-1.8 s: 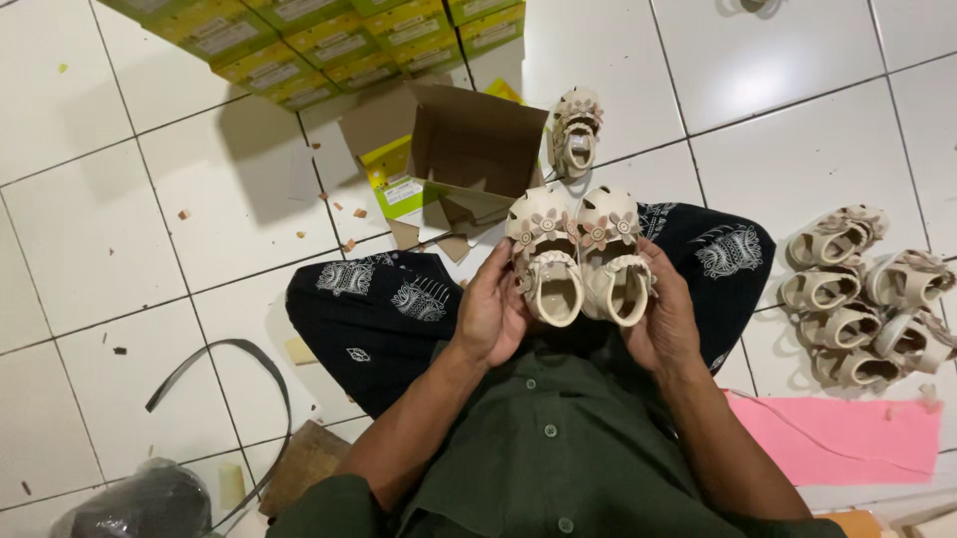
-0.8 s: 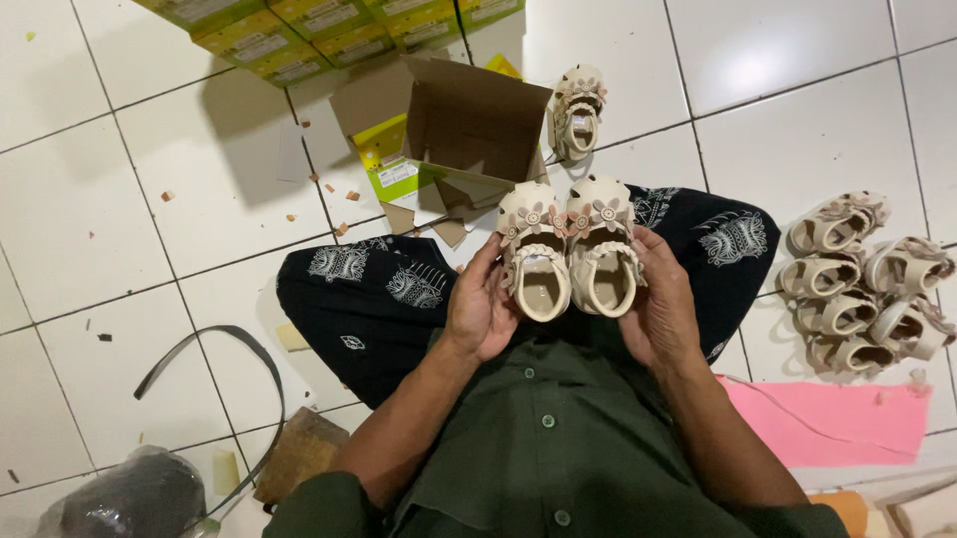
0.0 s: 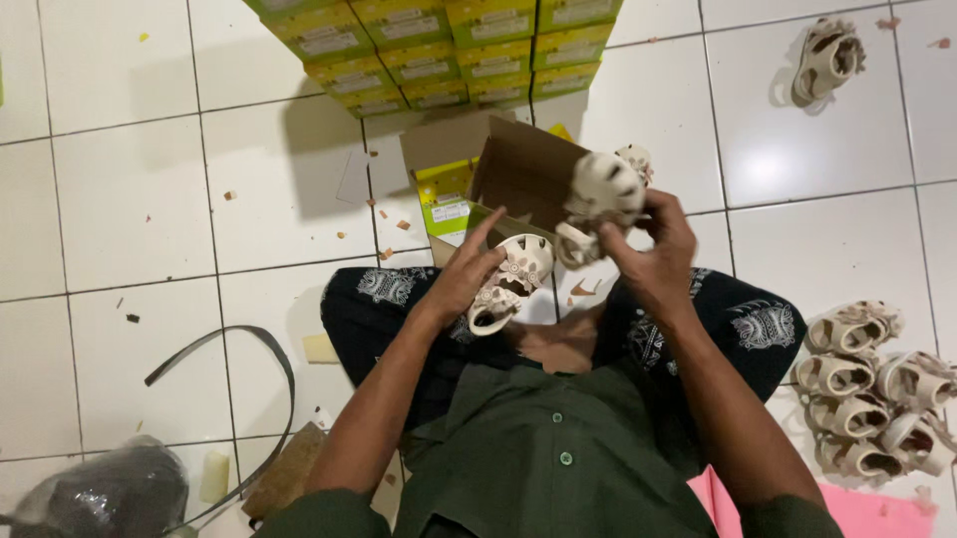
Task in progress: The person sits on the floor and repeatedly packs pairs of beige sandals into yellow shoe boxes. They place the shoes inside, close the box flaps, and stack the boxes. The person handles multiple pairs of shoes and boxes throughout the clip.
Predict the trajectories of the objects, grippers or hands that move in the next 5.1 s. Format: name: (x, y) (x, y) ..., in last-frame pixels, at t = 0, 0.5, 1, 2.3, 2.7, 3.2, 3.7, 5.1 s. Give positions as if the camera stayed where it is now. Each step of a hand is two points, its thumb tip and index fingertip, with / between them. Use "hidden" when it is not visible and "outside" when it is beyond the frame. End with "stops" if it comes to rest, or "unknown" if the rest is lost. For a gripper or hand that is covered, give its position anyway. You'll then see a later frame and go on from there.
beige flower sandal: (510, 281) (493, 258) (528, 305) (504, 198) (507, 223) (508, 348) (519, 342) (522, 219)
beige flower sandal: (601, 206) (500, 168) (516, 178) (505, 173) (527, 254) (499, 386) (505, 381) (517, 247)
yellow-green shoe box: (526, 179) (526, 179) (526, 179) (517, 194) (533, 239) (520, 371) (527, 363) (526, 231)
left hand: (496, 248)/(506, 229) (495, 237)/(494, 210) (537, 299)/(539, 235) (485, 210)/(448, 202) (491, 252)/(475, 214) (496, 341)/(500, 318) (497, 335)/(503, 313) (490, 222)/(489, 184)
right hand: (606, 226)/(626, 202) (526, 190)/(531, 165) (568, 313)/(566, 292) (543, 159)/(547, 160) (600, 277)/(584, 271) (534, 345)/(522, 327) (573, 330)/(555, 300) (558, 194)/(555, 172)

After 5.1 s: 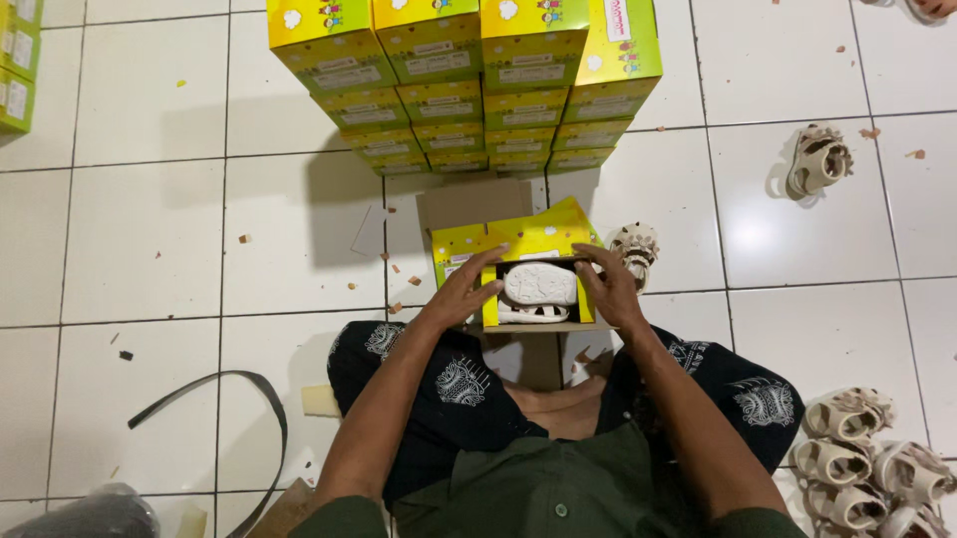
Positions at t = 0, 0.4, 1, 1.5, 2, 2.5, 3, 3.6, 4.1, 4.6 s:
beige flower sandal: (538, 284) (541, 302) (540, 305) hidden hidden hidden hidden hidden hidden hidden
yellow-green shoe box: (538, 294) (539, 312) (541, 313) (535, 307) (524, 299) stops
left hand: (506, 285)/(508, 248) (501, 292)/(519, 268) (505, 278)/(509, 269) (499, 266)/(513, 264) (511, 278)/(508, 263) (501, 270)/(500, 267) (499, 277)/(500, 274) (497, 270)/(499, 265) (503, 269)/(502, 268) (501, 279)/(505, 273)
right hand: (575, 263)/(573, 242) (566, 276)/(563, 271) (582, 287)/(580, 274) (561, 284)/(566, 272) (555, 253)/(544, 257) (539, 266)/(538, 262) (534, 276)/(532, 272) (539, 265)/(549, 259) (545, 270)/(553, 259) (539, 279)/(535, 266)

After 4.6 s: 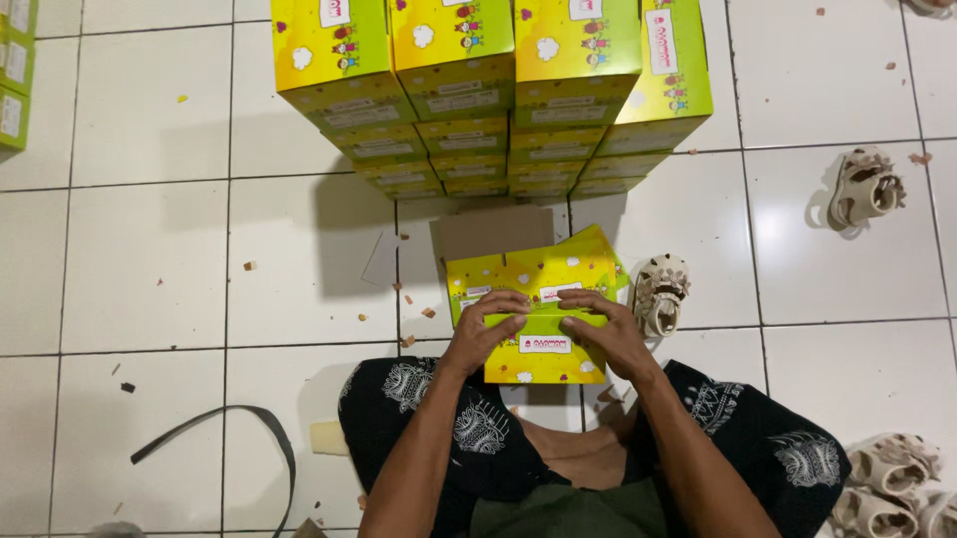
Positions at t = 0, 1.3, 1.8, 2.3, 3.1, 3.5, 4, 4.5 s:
yellow-green shoe box: (544, 345) (541, 393) (545, 396) (547, 392) (542, 392) (580, 396) (742, 14) (690, 96)
yellow-green shoe box: (528, 273) (528, 273) (528, 273) (528, 273) (528, 273) (528, 273) (528, 273) (532, 296)
left hand: (524, 322)/(527, 314) (521, 381)/(528, 367) (525, 381)/(531, 367) (522, 366)/(525, 351) (520, 364)/(521, 359) (481, 341)/(475, 320) (457, 315)/(441, 297) (472, 318)/(453, 295)
right hand: (564, 322)/(559, 307) (567, 388)/(564, 365) (577, 389)/(574, 360) (574, 377)/(575, 357) (568, 370)/(574, 357) (614, 396)/(610, 364) (814, 41)/(771, 46) (716, 198)/(697, 191)

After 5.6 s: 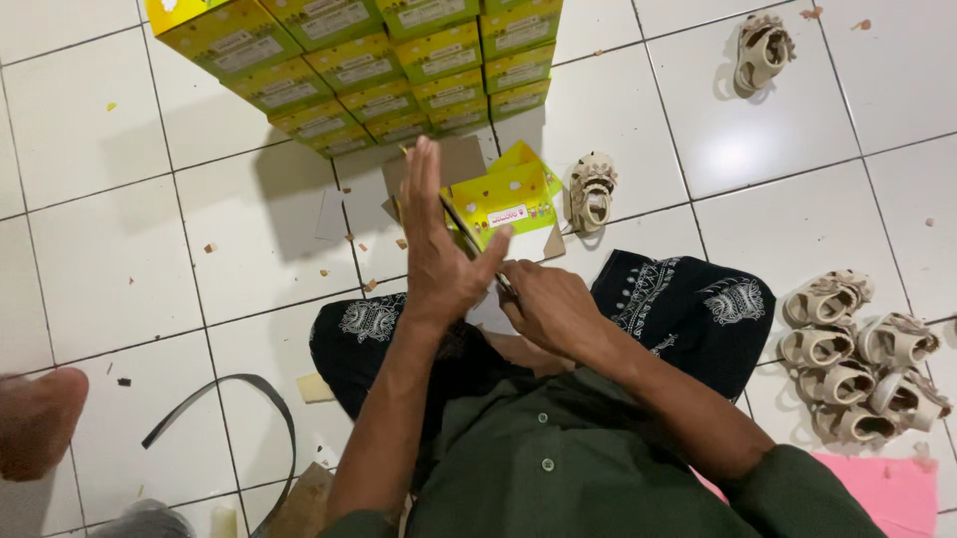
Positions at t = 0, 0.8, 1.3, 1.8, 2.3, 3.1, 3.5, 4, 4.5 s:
yellow-green shoe box: (467, 232) (485, 219) (482, 224) (501, 221) (498, 216) (505, 217) (505, 208) (508, 234) (462, 194)
left hand: (506, 239)/(427, 157) (448, 235)/(434, 223) (487, 224)/(446, 169) (485, 231)/(442, 179) (491, 225)/(444, 180) (493, 227)/(444, 198) (507, 255)/(470, 173) (479, 263)/(471, 222) (402, 251)/(418, 247)
right hand: (510, 296)/(513, 285) (493, 213)/(458, 183) (523, 227)/(472, 200) (531, 222)/(547, 170) (527, 239)/(551, 154) (521, 216)/(544, 180) (551, 197)/(560, 187) (528, 246)/(500, 247) (448, 247)/(453, 233)

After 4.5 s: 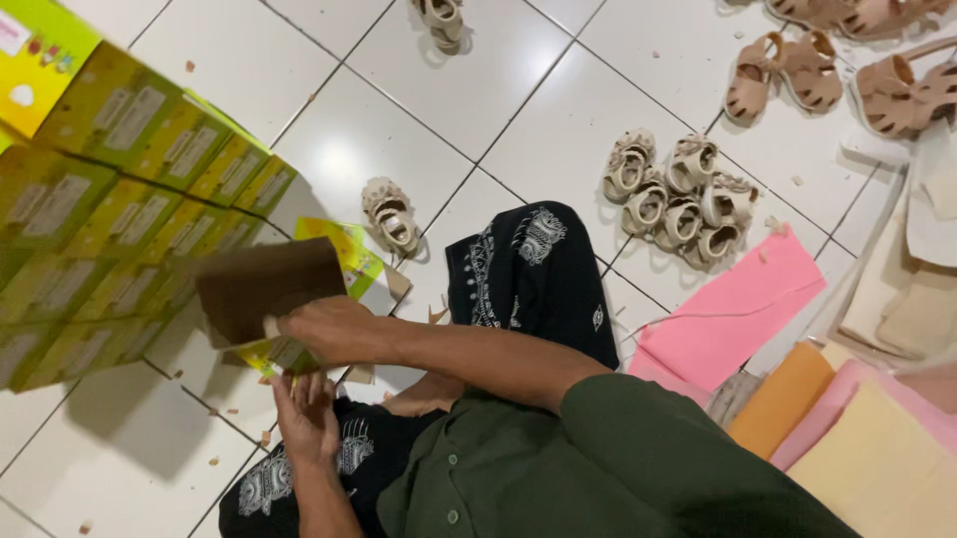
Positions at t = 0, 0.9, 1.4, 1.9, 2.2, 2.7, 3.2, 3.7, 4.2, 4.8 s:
beige flower sandal: (628, 164) (556, 149) (442, 287) (451, 285) (518, 250) (531, 249) (531, 250) (505, 249) (492, 262) (440, 316)
beige flower sandal: (646, 206) (646, 206) (646, 206) (646, 206) (646, 206) (646, 206) (649, 200) (571, 223) (553, 231) (473, 288)
beige flower sandal: (689, 161) (689, 161) (675, 165) (658, 130) (558, 140) stops
beige flower sandal: (728, 199) (728, 199) (728, 199) (728, 199) (727, 186) (671, 142) (615, 151) stops
left hand: (267, 383)/(290, 361) (381, 298)/(402, 292) (389, 268)/(450, 258) (402, 265)/(461, 261) (463, 224)/(529, 231) (477, 224)/(538, 233) (482, 227)/(543, 225) (459, 232)/(518, 223) (448, 243)/(497, 231) (388, 304)/(433, 281)
right hand: (298, 353)/(297, 336) (571, 176)/(567, 184) (690, 157)/(703, 144) (639, 136)/(657, 125) (715, 166)/(737, 166) (678, 165)/(692, 161) (658, 206)/(671, 198) (588, 240)/(591, 232) (591, 239)/(578, 240) (498, 272)/(493, 247)

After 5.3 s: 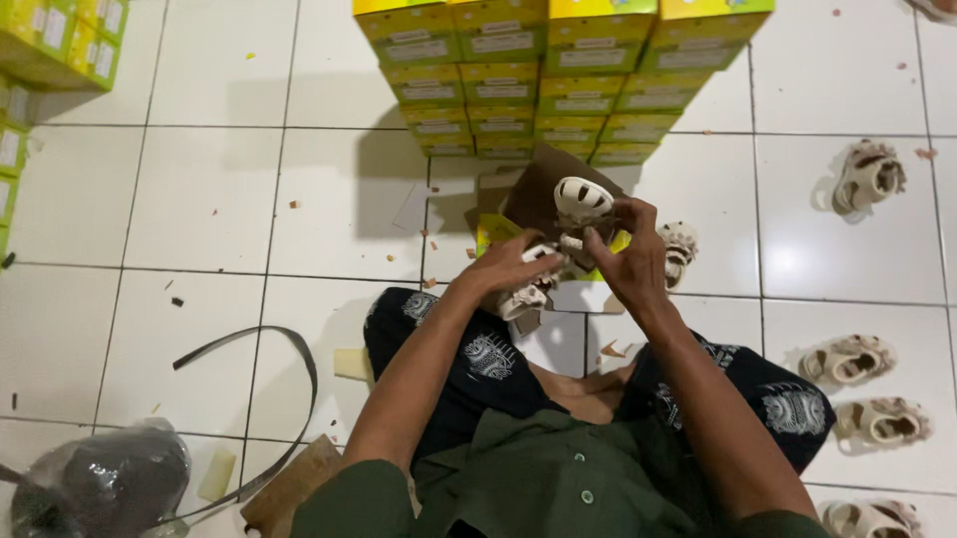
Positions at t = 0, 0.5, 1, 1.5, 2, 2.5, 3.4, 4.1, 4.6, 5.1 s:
yellow-green shoe box: (556, 206) (556, 206) (556, 206) (556, 235) (508, 236) (510, 228) (528, 327) (527, 330) (534, 327) (530, 320)
beige flower sandal: (529, 284) (526, 312) (575, 354) (532, 251) (518, 258) (525, 279) (536, 312) (530, 317) (535, 315) hidden
beige flower sandal: (583, 214) (524, 228) (518, 233) (518, 233) hidden hidden (560, 318) (549, 323) (549, 314) hidden
left hand: (560, 262)/(536, 234) (547, 297)/(537, 274) (585, 374)/(576, 300) (524, 259)/(485, 237) (488, 256)/(464, 249) (478, 226)/(473, 217) (523, 294)/(532, 279) (500, 305)/(522, 278) (507, 289)/(515, 276) (502, 276)/(514, 281)
right hand: (589, 231)/(621, 200) (557, 249)/(545, 226) (588, 361)/(582, 331) (538, 270)/(546, 241) (527, 254)/(526, 252) (529, 245)/(534, 239) (568, 313)/(573, 299) (576, 305)/(567, 298) (552, 384)/(561, 342) (560, 319)/(567, 292)

